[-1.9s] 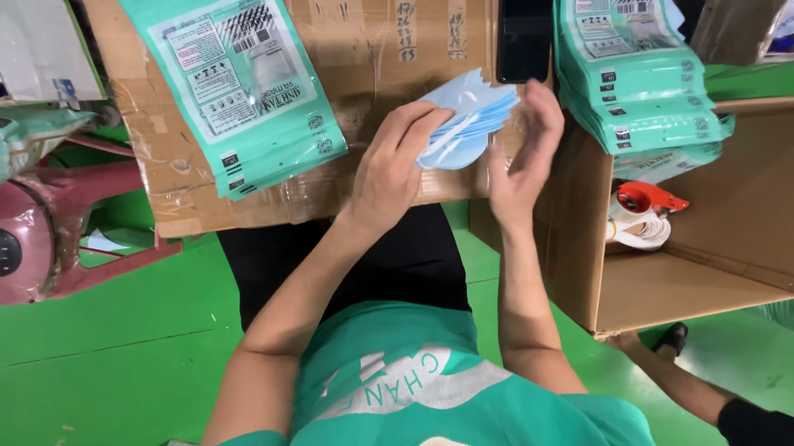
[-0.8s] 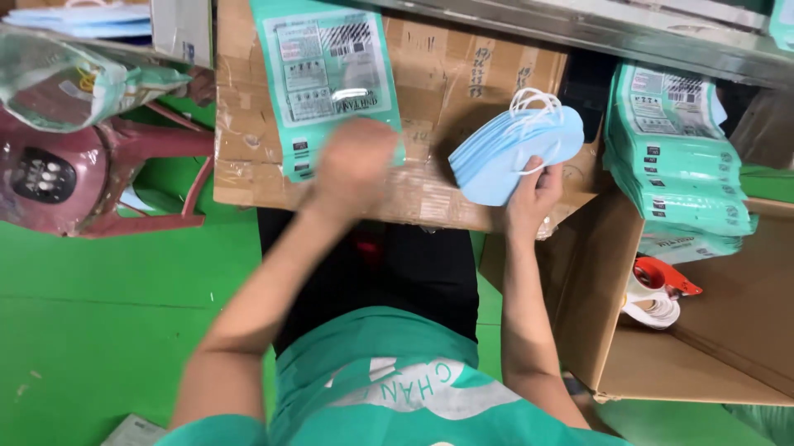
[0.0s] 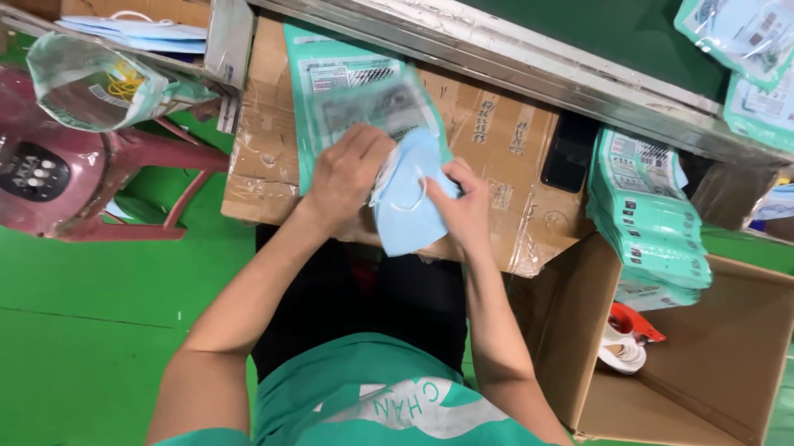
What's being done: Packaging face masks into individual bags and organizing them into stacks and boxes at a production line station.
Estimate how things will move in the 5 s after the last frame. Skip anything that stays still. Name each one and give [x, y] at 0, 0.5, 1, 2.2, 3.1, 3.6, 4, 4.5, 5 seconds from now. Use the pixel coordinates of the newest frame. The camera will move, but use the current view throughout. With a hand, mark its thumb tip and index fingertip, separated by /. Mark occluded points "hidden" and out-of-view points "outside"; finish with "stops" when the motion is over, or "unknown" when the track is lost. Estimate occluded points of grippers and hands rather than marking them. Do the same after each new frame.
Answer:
stack of blue face masks: [409, 192] [444, 193] [442, 144] hidden hidden hidden hidden hidden hidden
teal plastic mask bag: [372, 118] [411, 121] [424, 120] [446, 236] [415, 233] [461, 180] [722, 13] stops
stack of blue face masks: hidden hidden hidden hidden hidden outside outside outside [480, 189]
left hand: [389, 157]/[388, 148] [400, 172]/[374, 134] [432, 200]/[425, 177] [368, 201]/[374, 188] [347, 207]/[337, 179] [379, 164]/[378, 131] [400, 3]/outside outside [455, 203]/[470, 127]
right hand: [425, 184]/[432, 174] [462, 174]/[476, 154] [450, 199]/[443, 194] [505, 201]/[504, 200] [435, 237]/[436, 231] [498, 201]/[506, 173] [583, 131]/[620, 102] [510, 181]/[537, 155] [472, 201]/[511, 152]

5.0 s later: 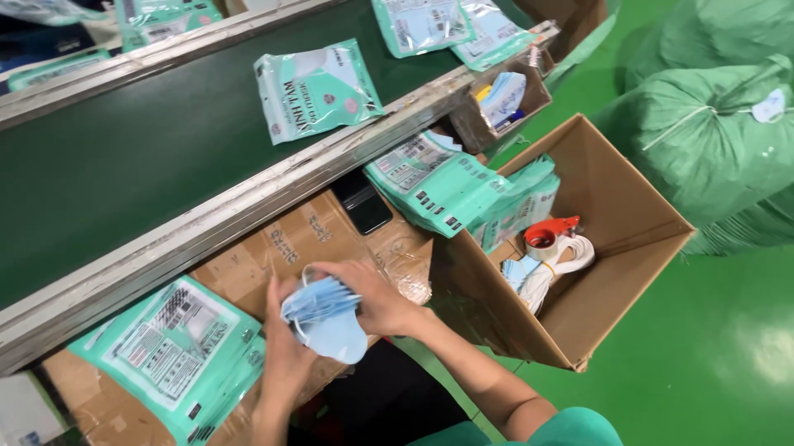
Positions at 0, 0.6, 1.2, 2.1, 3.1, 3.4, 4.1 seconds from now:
stack of blue face masks: [325, 316] [326, 306] [317, 306] [304, 304] [265, 341] [248, 379] [258, 382]
teal plastic mask bag: [167, 347] [167, 347] [167, 347] [167, 347] [167, 347] [166, 351] [185, 367]
left hand: [330, 331]/[280, 281] [320, 335]/[270, 286] [334, 327]/[269, 289] [311, 320]/[271, 303] [223, 365]/[214, 358] [218, 383]/[201, 370] [232, 379]/[221, 379]
right hand: [337, 320]/[320, 270] [336, 321]/[327, 266] [324, 330]/[320, 253] [328, 300]/[321, 281] [277, 322]/[274, 288] [254, 354]/[248, 327] [275, 355]/[274, 313]

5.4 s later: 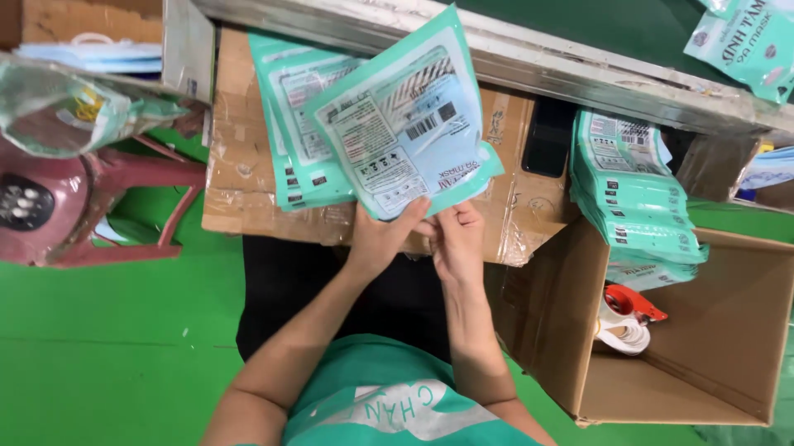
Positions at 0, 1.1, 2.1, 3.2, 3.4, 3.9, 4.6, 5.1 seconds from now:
teal plastic mask bag: [403, 124] [387, 245] [389, 231] [646, 43] stops
stack of blue face masks: hidden outside outside outside outside outside [479, 202] [455, 205]
single blue face mask: hidden hidden hidden hidden hidden hidden [440, 288] [447, 270]
left hand: [427, 206]/[425, 187] [370, 217]/[377, 210] [409, 232]/[403, 222] [289, 135]/[244, 89] [289, 76]/[247, 4] outside [451, 206]/[442, 166] [440, 222]/[441, 199]
right hand: [441, 201]/[433, 197] [480, 202]/[478, 198] [424, 227]/[428, 222] [420, 144]/[403, 128] [421, 148]/[405, 132] [414, 150]/[404, 134] [463, 210]/[479, 186] [483, 260]/[506, 240]

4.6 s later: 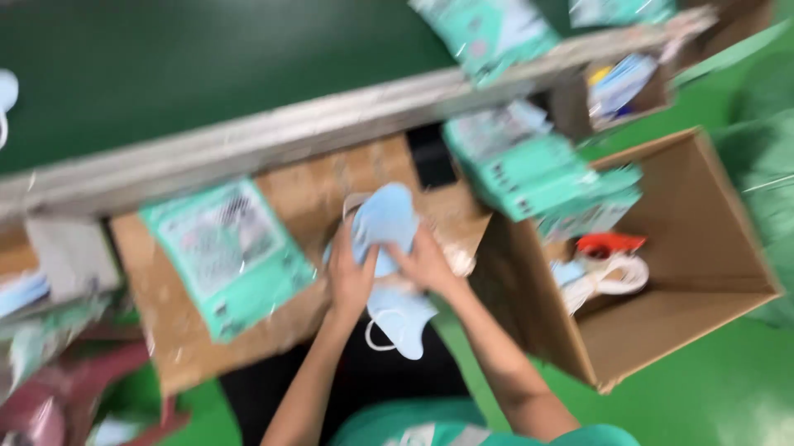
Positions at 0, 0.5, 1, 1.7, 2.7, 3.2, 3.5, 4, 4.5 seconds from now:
stack of blue face masks: [385, 229] [349, 246] [417, 310] [400, 268] [393, 276] [388, 252] [375, 260] [308, 284] [305, 334]
teal plastic mask bag: [230, 248] [230, 248] [230, 248] [230, 248] [230, 248] [230, 248] [230, 248] [229, 239] [249, 271]
single blue face mask: [402, 317] [401, 298] [452, 251] hidden hidden hidden hidden hidden hidden
left hand: [374, 241]/[348, 213] [362, 262]/[350, 243] [389, 321]/[388, 301] [371, 278]/[361, 250] [390, 289]/[356, 239] [383, 267]/[356, 230] [308, 304]/[302, 285] [271, 269]/[266, 262] [263, 301]/[254, 299]
right hand: [389, 240]/[392, 213] [431, 273]/[439, 247] [472, 246]/[468, 235] [398, 300]/[422, 222] [381, 293]/[407, 220] [418, 260]/[416, 234] [419, 252]/[420, 233] [353, 240]/[348, 226] [327, 274]/[338, 265]

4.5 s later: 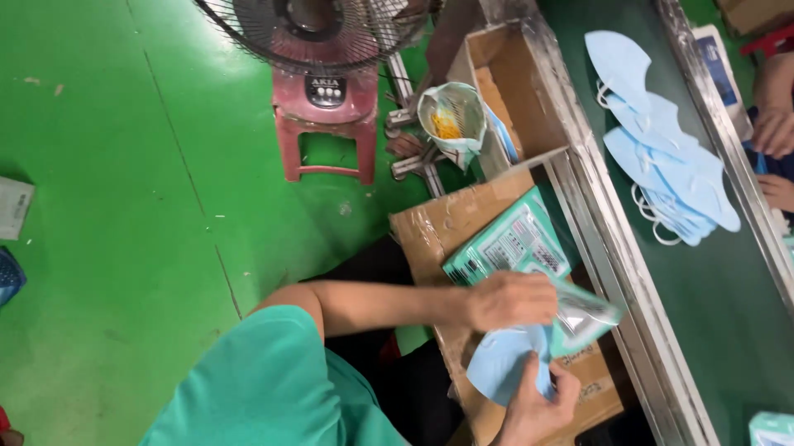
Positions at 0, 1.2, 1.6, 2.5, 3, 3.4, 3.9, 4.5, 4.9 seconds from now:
stack of blue face masks: [511, 359] [659, 381] hidden hidden hidden hidden hidden hidden hidden
teal plastic mask bag: [573, 312] [639, 363] [564, 377] [546, 401] [547, 411] [576, 416] outside stops
left hand: [548, 325]/[549, 318] [541, 439]/[539, 432] [603, 405]/[636, 387] [545, 361]/[557, 360] [489, 335]/[492, 326] [571, 400]/[582, 397] [515, 255]/[530, 220] [537, 259]/[561, 215] [662, 232]/[727, 192]
right hand: [536, 358]/[547, 369] [597, 400]/[602, 381] [552, 412]/[570, 415] [557, 398]/[565, 396] [555, 407]/[556, 399] [558, 414]/[559, 403] [670, 384]/[703, 379] [569, 354]/[566, 331] [565, 360]/[563, 330]

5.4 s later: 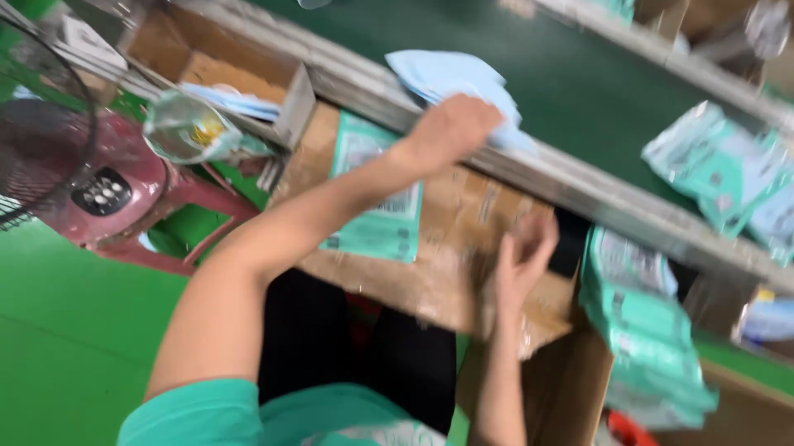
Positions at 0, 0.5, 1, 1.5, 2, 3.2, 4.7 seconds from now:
stack of blue face masks: [459, 89] [518, 276] [515, 309] [506, 280] [488, 282] [387, 261] [422, 242]
teal plastic mask bag: [378, 198] [378, 198] [378, 198] [378, 198] [378, 198] [361, 204] [409, 238]
single blue face mask: hidden [416, 321] [442, 314] hidden hidden hidden hidden
left hand: [482, 137]/[497, 122] [458, 278]/[474, 227] [439, 307]/[433, 294] [465, 319]/[473, 240] [473, 304]/[476, 241] [377, 241]/[378, 231] [414, 307]/[415, 295]
right hand: [504, 236]/[536, 214] [514, 286]/[538, 280] [535, 323]/[561, 295] [492, 296]/[561, 268] [464, 298]/[523, 263] [414, 258]/[421, 247] [431, 272]/[451, 252]

